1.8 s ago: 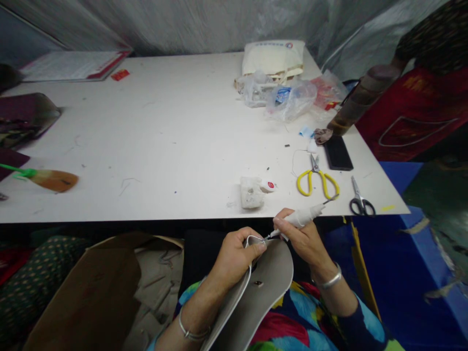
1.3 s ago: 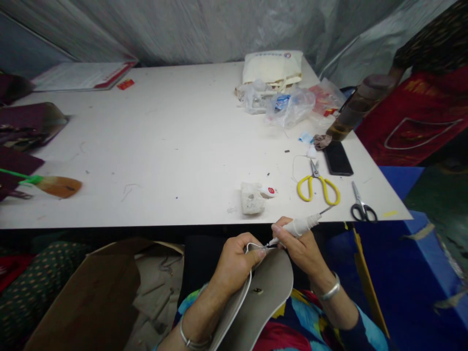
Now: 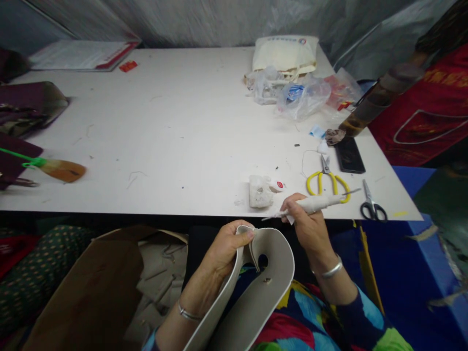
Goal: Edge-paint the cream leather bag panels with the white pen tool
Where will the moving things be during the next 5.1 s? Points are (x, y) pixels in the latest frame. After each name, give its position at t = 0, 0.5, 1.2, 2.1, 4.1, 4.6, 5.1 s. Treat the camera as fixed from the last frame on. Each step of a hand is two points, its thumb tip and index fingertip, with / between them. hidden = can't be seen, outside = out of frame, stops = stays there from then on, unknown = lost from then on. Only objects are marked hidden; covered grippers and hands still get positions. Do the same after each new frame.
cream leather bag: (247, 291) (250, 293) (248, 304) (260, 324) (226, 299) outside outside
white pen tool: (313, 205) (301, 211) (305, 273) (310, 274) (286, 267) (327, 301) outside
left hand: (259, 233)/(253, 234) (262, 238)/(257, 237) (263, 239)/(256, 238) (275, 257)/(271, 251) outside unknown
right hand: (286, 201)/(283, 211) (274, 214)/(276, 225) (266, 256)/(270, 259) (289, 254)/(285, 246) (278, 259)/(276, 256) (300, 281)/(301, 270) outside/(287, 319)

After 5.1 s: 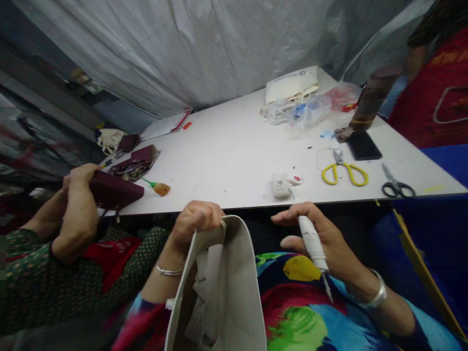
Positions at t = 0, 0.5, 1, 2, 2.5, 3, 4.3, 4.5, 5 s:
cream leather bag: (218, 288) (250, 281) (248, 278) (256, 272) (235, 253) (257, 258) (265, 253) (266, 256) (270, 260)
white pen tool: (313, 244) (292, 242) (292, 242) (294, 235) (317, 220) (322, 194) (317, 188) (310, 197) (306, 196)
left hand: (203, 207)/(197, 233) (259, 224)/(251, 243) (260, 215)/(256, 236) (277, 231)/(275, 222) (235, 214)/(232, 215) (278, 210)/(279, 215) (281, 217)/(281, 219) (283, 219)/(284, 221) (287, 222)/(288, 226)
right hand: (279, 239)/(285, 219) (272, 242)/(272, 228) (272, 235)/(274, 230) (275, 224)/(279, 220) (298, 208)/(296, 199) (298, 188)/(300, 189) (293, 187)/(294, 193) (290, 199)/(291, 206) (287, 202)/(292, 210)

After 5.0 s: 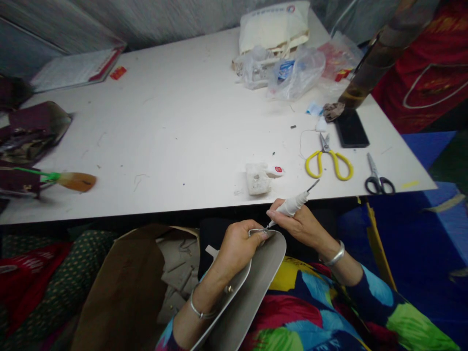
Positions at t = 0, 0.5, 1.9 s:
cream leather bag: (245, 291) (245, 286) (232, 289)
left hand: (266, 233)/(267, 237) (262, 232)/(261, 237) (250, 229)/(251, 228)
right hand: (268, 212)/(273, 222) (273, 211)/(274, 222) (262, 206)/(266, 214)

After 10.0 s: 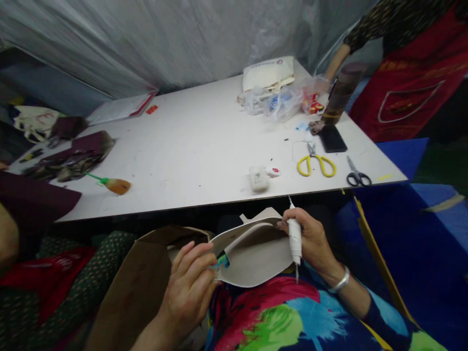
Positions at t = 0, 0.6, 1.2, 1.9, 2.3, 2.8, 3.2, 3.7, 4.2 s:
cream leather bag: (252, 251) (254, 250) (255, 250) (256, 251) (257, 251) (258, 251) (263, 250) (277, 241) (277, 235)
white pen tool: (295, 239) (298, 237) (298, 237) (298, 236) (298, 236) (300, 236) (309, 226) (268, 283) (267, 273)
left hand: (214, 273)/(218, 281) (216, 273)/(216, 280) (223, 276)/(218, 281) (224, 278)/(221, 282) (224, 276)/(220, 282) (224, 276)/(221, 282) (227, 279)/(228, 284) (240, 261)/(240, 268) (238, 256)/(245, 259)
right hand: (282, 224)/(284, 226) (281, 225)/(285, 224) (280, 225)/(285, 222) (280, 225)/(285, 222) (280, 225)/(285, 223) (282, 225)/(286, 223) (290, 218)/(298, 210) (243, 282)/(247, 267) (242, 263)/(247, 257)

